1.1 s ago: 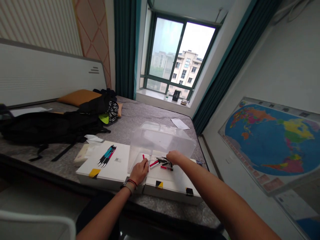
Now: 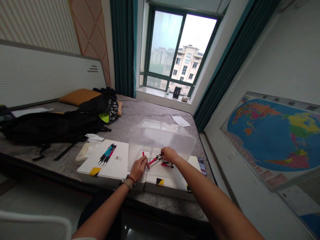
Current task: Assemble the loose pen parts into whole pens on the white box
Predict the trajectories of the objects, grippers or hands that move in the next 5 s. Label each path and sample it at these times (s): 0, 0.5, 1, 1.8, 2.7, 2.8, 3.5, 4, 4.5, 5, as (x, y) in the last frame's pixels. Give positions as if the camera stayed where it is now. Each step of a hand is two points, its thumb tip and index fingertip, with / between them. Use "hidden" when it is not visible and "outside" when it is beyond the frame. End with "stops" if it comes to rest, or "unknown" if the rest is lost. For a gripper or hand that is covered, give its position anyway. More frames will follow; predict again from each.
black pen grip section: (162, 155) (161, 147) (152, 150) (159, 146) (155, 153) (152, 156) (149, 160) (146, 161) stops
left hand: (147, 159)/(148, 166) (148, 160)/(149, 166) (148, 161)/(148, 166) (149, 161)/(151, 165) (148, 160)/(150, 164) (148, 160)/(150, 162) (150, 162)/(154, 159) stops
right hand: (163, 156)/(162, 155) (162, 151)/(159, 148) (155, 150)/(154, 148) (159, 145)/(161, 145) (156, 155)/(154, 155) (154, 159)/(153, 157) (152, 163)/(151, 161) (169, 156)/(168, 155) (168, 159)/(167, 158) (167, 160)/(167, 161)

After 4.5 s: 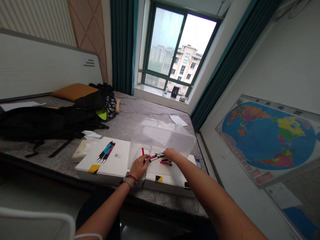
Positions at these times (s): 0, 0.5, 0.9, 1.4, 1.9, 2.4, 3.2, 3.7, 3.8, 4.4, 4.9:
black pen grip section: (146, 159) (147, 160) (147, 160) (151, 163) (153, 169) (152, 171) (152, 155) (148, 157) (148, 157) (147, 157) (151, 157)
right hand: (167, 157)/(166, 157) (166, 158)/(166, 159) (166, 154)/(165, 154) (152, 152)/(152, 153) (157, 158)/(158, 159) (152, 166)/(153, 166) (156, 155)/(157, 155) (154, 156)/(154, 155) (154, 156)/(154, 155) (153, 158)/(154, 157) (152, 151)/(152, 151)

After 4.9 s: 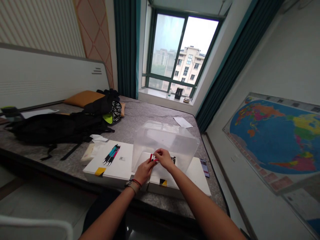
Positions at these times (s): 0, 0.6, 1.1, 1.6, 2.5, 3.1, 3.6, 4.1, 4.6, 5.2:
thin white pen refill: hidden hidden hidden (157, 159) (156, 148) (156, 151) (154, 152) (154, 154) (155, 161) hidden
right hand: (155, 154)/(155, 154) (155, 157)/(155, 158) (168, 150)/(166, 151) (161, 161)/(160, 161) (156, 146)/(159, 145) (155, 147)/(157, 146) (155, 147)/(157, 147) (156, 151)/(156, 151) (157, 164)/(157, 162) (158, 165)/(159, 164)

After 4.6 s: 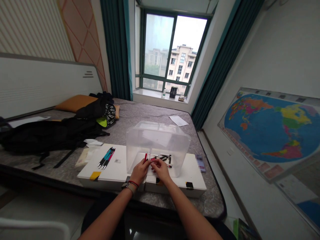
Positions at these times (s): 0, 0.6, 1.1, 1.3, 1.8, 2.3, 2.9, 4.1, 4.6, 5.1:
red pen barrel: (146, 157) (146, 158) (148, 157) (148, 159) (148, 159) (149, 160) (148, 159) (152, 149) stops
thin white pen refill: (150, 161) hidden hidden hidden hidden hidden (153, 163) (162, 159) stops
left hand: (148, 165)/(152, 161) (150, 166)/(154, 162) (151, 166)/(154, 162) (150, 166)/(154, 161) (149, 168)/(155, 162) (149, 169)/(155, 163) (148, 168)/(155, 163) (159, 159)/(159, 157) (161, 159)/(161, 155) (161, 159)/(162, 157)
right hand: (152, 164)/(152, 162) (153, 164)/(154, 163) (153, 163)/(154, 163) (155, 162)/(156, 162) (152, 166)/(153, 164) (152, 166)/(153, 165) (154, 163)/(155, 162) (161, 162)/(160, 160) (162, 162)/(161, 160) (164, 159)/(160, 161)

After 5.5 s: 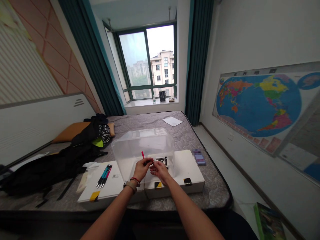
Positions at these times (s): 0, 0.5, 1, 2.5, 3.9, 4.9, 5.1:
red pen barrel: (143, 155) (144, 155) (144, 155) (137, 162) (141, 169) (155, 162) (153, 165)
left hand: (152, 163)/(153, 160) (153, 162)/(154, 160) (153, 163)/(155, 160) (149, 163)/(149, 163) (153, 174)/(154, 177) (144, 169)/(146, 166) (145, 169)/(147, 167)

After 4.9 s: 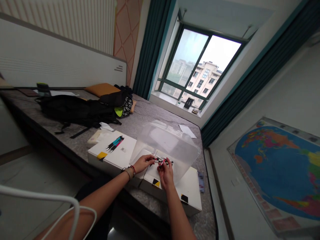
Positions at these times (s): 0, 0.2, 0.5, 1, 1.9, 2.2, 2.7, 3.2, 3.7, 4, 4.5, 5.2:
red pen barrel: (166, 162) (163, 163) (165, 159) (167, 151) (163, 159) stops
left hand: (156, 162)/(157, 161) (156, 162)/(157, 161) (156, 164)/(157, 163) (155, 164)/(157, 162) (156, 166)/(156, 163) (156, 166)/(156, 163) (157, 164)/(156, 163) (157, 164)/(156, 163) (157, 167)/(155, 164) stops
right hand: (165, 162)/(166, 159) (163, 163)/(164, 160) (165, 159)/(163, 158) (166, 150)/(164, 149) (160, 161)/(159, 162) stops

